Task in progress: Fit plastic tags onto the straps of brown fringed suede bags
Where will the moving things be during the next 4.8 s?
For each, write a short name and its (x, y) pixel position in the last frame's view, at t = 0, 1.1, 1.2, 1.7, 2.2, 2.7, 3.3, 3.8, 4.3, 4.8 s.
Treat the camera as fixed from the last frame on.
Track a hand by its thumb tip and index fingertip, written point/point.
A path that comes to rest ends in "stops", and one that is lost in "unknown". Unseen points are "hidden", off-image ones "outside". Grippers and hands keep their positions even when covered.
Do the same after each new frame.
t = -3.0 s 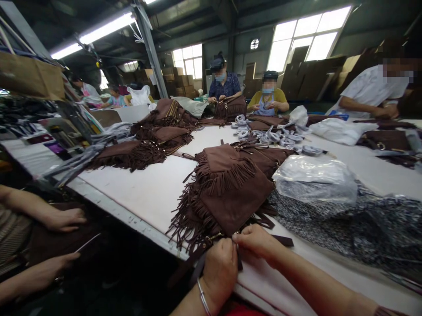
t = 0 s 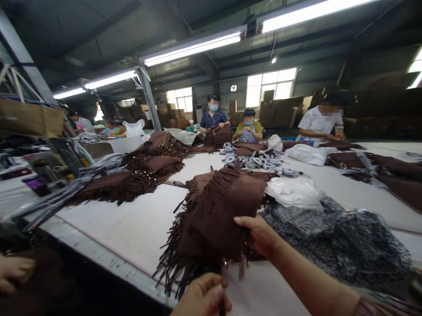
brown fringed suede bag: (214, 219) (217, 200) (218, 199) (217, 200) (215, 216) (212, 217) (217, 214) (217, 215) (211, 222) (211, 224)
translucent plastic strap sleeve: hidden hidden hidden hidden (286, 261) (251, 262) (256, 261) (256, 261) (255, 264) (272, 283)
left hand: (222, 288)/(226, 293) (244, 242)/(246, 246) (247, 243)/(247, 247) (250, 247)/(249, 249) (250, 250)/(252, 254) (252, 253)/(249, 256) (256, 250)/(252, 256) (255, 250)/(252, 257) (251, 254)/(250, 259) (266, 307)/outside
right hand: (236, 221)/(230, 206) (334, 242)/(327, 245) (330, 233)/(321, 233) (318, 230)/(319, 235) (287, 262)/(303, 280) (324, 266)/(316, 262) outside outside/(421, 290) (338, 275)/(351, 292) (265, 261)/(267, 271)

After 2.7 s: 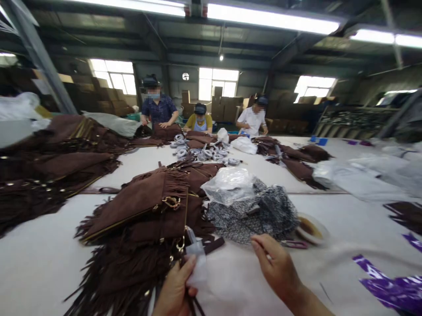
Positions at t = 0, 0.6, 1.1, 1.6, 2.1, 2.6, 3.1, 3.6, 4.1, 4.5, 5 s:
brown fringed suede bag: (152, 230) (157, 225) (157, 227) (151, 237) (148, 242) (148, 241) (148, 243) (149, 241) (149, 241) (149, 241) (154, 236)
translucent plastic strap sleeve: (198, 268) (203, 264) (203, 264) (202, 267) (217, 283) outside outside outside outside outside outside
left hand: (199, 257)/(196, 260) (202, 253)/(200, 259) (202, 253)/(200, 260) (198, 258)/(198, 263) outside (203, 271)/(202, 267) (200, 273)/(199, 268) (204, 272)/(203, 267) (204, 277)/(202, 270) (210, 287)/(210, 282) (185, 247)/(190, 249)
right hand: (256, 246)/(251, 242) (305, 234)/(305, 224) (304, 232)/(303, 234) (265, 248)/(272, 258) (210, 262)/(213, 270) (214, 288)/(212, 296) (216, 289)/(218, 299) (214, 295)/(215, 302) (215, 292)/(214, 298) (211, 299)/(206, 293) (219, 290)/(222, 307)

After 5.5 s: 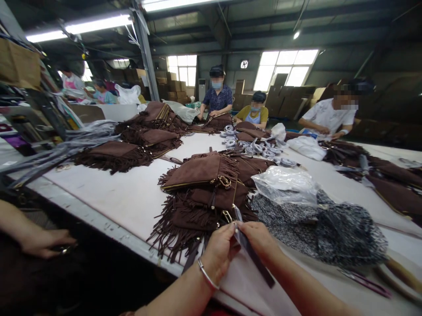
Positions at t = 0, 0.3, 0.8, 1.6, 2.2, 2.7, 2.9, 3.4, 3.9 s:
translucent plastic strap sleeve: (252, 261) (250, 261) (249, 253) (241, 252) (232, 251) (223, 243) (224, 237) (223, 235) (220, 236)
left hand: (236, 225)/(239, 226) (224, 215)/(228, 219) (229, 221)/(231, 222) (225, 219)/(228, 221) (232, 231)/(239, 237) (229, 236)/(230, 243) (226, 238)/(227, 249) (224, 246)/(226, 248) (223, 244)/(224, 250)
right hand: (239, 223)/(242, 237) (241, 228)/(245, 244) (234, 215)/(236, 230) (234, 228)/(236, 241) (230, 225)/(232, 238) (222, 216)/(223, 221) (224, 215)/(228, 213) (226, 218)/(231, 217) (230, 232)/(224, 232)

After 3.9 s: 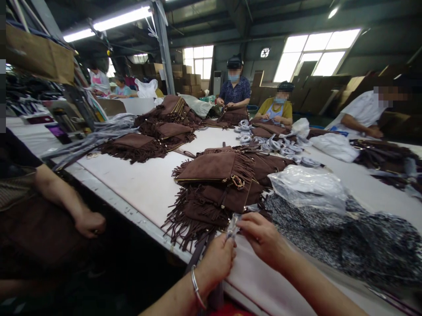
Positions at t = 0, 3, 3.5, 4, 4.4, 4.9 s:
right hand: (243, 229)/(236, 228) outside/(420, 256) (417, 276)/(408, 279) (308, 292)/(316, 310) (228, 241)/(233, 249) (231, 238)/(237, 249)

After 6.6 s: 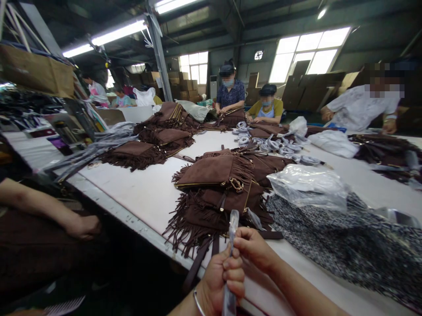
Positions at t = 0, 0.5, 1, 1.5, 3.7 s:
translucent plastic strap sleeve: (231, 248) (231, 250) (235, 252) (240, 255) hidden
left hand: (234, 249)/(233, 256) (234, 252)/(231, 260) (238, 247)/(240, 259) (252, 278)/(248, 283) unknown

